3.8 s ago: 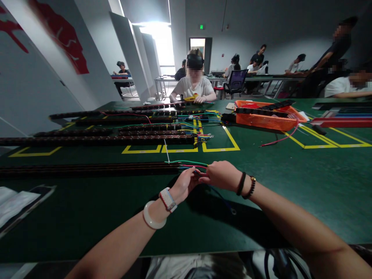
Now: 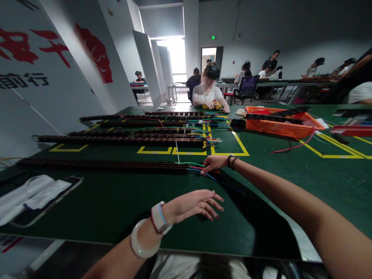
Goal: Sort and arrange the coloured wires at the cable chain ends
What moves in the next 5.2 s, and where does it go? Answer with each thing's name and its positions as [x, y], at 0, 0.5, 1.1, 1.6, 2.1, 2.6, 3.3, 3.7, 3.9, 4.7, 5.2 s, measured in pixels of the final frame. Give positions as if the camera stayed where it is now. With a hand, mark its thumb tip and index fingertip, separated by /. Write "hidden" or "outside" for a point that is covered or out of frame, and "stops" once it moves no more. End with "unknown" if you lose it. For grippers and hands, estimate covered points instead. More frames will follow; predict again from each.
green wire: [194, 164] [195, 164] [195, 164] [200, 169] [202, 162] stops
red wire: [197, 168] [197, 168] [195, 168] [206, 167] stops
blue wire with ring terminal: [210, 176] [195, 170] [203, 171] [211, 171] [214, 173] [219, 176] [208, 171] [218, 188] [218, 188] [213, 176] [208, 173]
left hand: [214, 192]/[224, 203] [204, 167]/[212, 168] [202, 165]/[205, 167] [200, 164]/[209, 167] [202, 164]/[209, 168] [203, 166]/[209, 168] [204, 167]/[209, 168] [202, 168]/[209, 171] [202, 168]/[208, 172] [204, 167]/[211, 172] [220, 178]/[221, 193]
right hand: [201, 174]/[208, 173] [203, 170]/[207, 171] [205, 170]/[205, 169] [216, 188]/[226, 187] [216, 166]/[223, 169] [216, 166]/[224, 169] [211, 172]/[217, 177] [212, 168]/[219, 173] [211, 170]/[218, 175] [218, 180]/[223, 183] [216, 179]/[222, 182]

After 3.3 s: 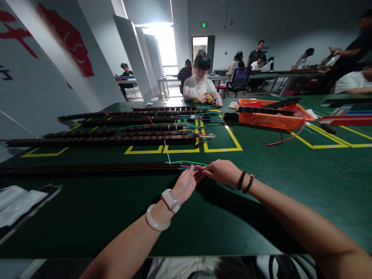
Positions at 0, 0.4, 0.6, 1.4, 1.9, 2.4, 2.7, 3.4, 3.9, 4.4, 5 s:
red wire: [198, 166] [198, 166] [198, 166] [199, 168] [198, 168] [197, 167] [197, 167] [195, 167] [195, 168] [187, 167] [186, 169]
blue wire with ring terminal: [201, 170] [211, 188] [211, 188] [205, 175] [200, 172] [212, 178] [212, 178] [212, 178] [195, 171] [186, 170] [195, 171]
left hand: [196, 166]/[201, 167] [194, 167]/[201, 170] [195, 167]/[201, 171] [196, 166]/[204, 171] [212, 177]/[214, 193] [215, 177]/[215, 192] [215, 178]/[216, 192] [216, 178]/[216, 192] [207, 176]/[213, 180] [196, 167]/[202, 168] [197, 168]/[200, 169]
right hand: [203, 171]/[210, 175] [205, 166]/[213, 171] [204, 168]/[212, 173] [211, 179]/[216, 181] [209, 177]/[215, 179] [212, 153]/[215, 159] [203, 160]/[200, 159] [196, 168]/[199, 171] [195, 170]/[204, 175] [199, 171]/[201, 173] [199, 170]/[201, 171]

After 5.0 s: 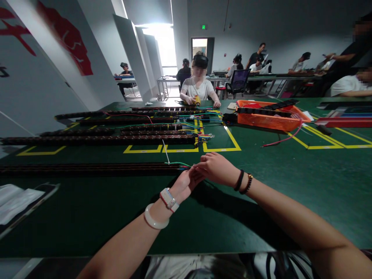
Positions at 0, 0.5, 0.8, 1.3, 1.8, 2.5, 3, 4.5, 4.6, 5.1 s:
green wire: [188, 165] [191, 167] [190, 167] [192, 169] [193, 158] [192, 162] stops
red wire: [185, 167] [198, 167] stops
blue wire with ring terminal: [194, 170] [202, 171] [201, 171] [203, 170] [206, 172] [210, 174] [208, 175] [202, 174] [203, 175] [211, 179]
left hand: [196, 167]/[198, 168] [196, 167]/[201, 168] [196, 166]/[201, 168] [195, 165]/[203, 168] [194, 164]/[202, 168] [194, 166]/[201, 168] [195, 167]/[201, 168] [208, 175]/[213, 191] [212, 178]/[214, 196] [214, 179]/[215, 196]
right hand: [198, 169]/[200, 170] [204, 174]/[211, 174] [205, 175]/[211, 175] [205, 186]/[210, 182] [207, 157]/[214, 160] [205, 164]/[214, 165] [203, 167]/[210, 168] [211, 176]/[214, 178] [212, 176]/[214, 179] [212, 174]/[218, 175]

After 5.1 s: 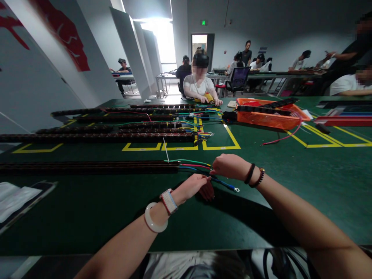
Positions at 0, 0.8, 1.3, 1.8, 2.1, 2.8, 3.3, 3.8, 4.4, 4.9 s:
red wire: [196, 166] [194, 166] [194, 167] [194, 166] [193, 167] [186, 166] [185, 166] [198, 166] stops
blue wire with ring terminal: [212, 177] [204, 173] [204, 173] [204, 173] [198, 170] [187, 168] [195, 168] [203, 169] [207, 170] [211, 172]
left hand: [214, 177]/[215, 194] [215, 177]/[214, 193] [214, 176]/[214, 191] [214, 176]/[214, 192] [212, 175]/[215, 187] [196, 165]/[201, 166] [196, 166]/[199, 168] [195, 163]/[204, 168] [193, 161]/[203, 167] [195, 163]/[203, 167]
right hand: [211, 172]/[218, 173] [197, 165]/[201, 168] [196, 166]/[199, 171] [196, 167]/[198, 172] [195, 170]/[201, 175] [198, 170]/[197, 169] [200, 172]/[200, 171] [207, 187]/[214, 184] [209, 156]/[215, 158] [206, 163]/[209, 161]

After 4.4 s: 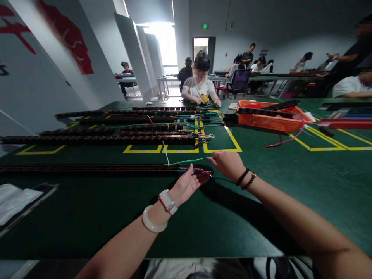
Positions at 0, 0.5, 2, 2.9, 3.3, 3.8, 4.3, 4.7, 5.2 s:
blue wire with ring terminal: [208, 174] [212, 177] [212, 189] [199, 175] [201, 178] [210, 182] stops
left hand: [193, 164]/[204, 170] [196, 166]/[204, 171] [197, 171]/[204, 174] [210, 179]/[212, 200] [217, 191]/[211, 206] stops
right hand: [210, 159]/[216, 161] [207, 166]/[210, 164] [202, 168]/[213, 172] [212, 178]/[206, 179] [212, 181]/[202, 179] [209, 158]/[208, 159] [200, 168]/[198, 168] [200, 170]/[202, 172] [200, 172]/[200, 173]

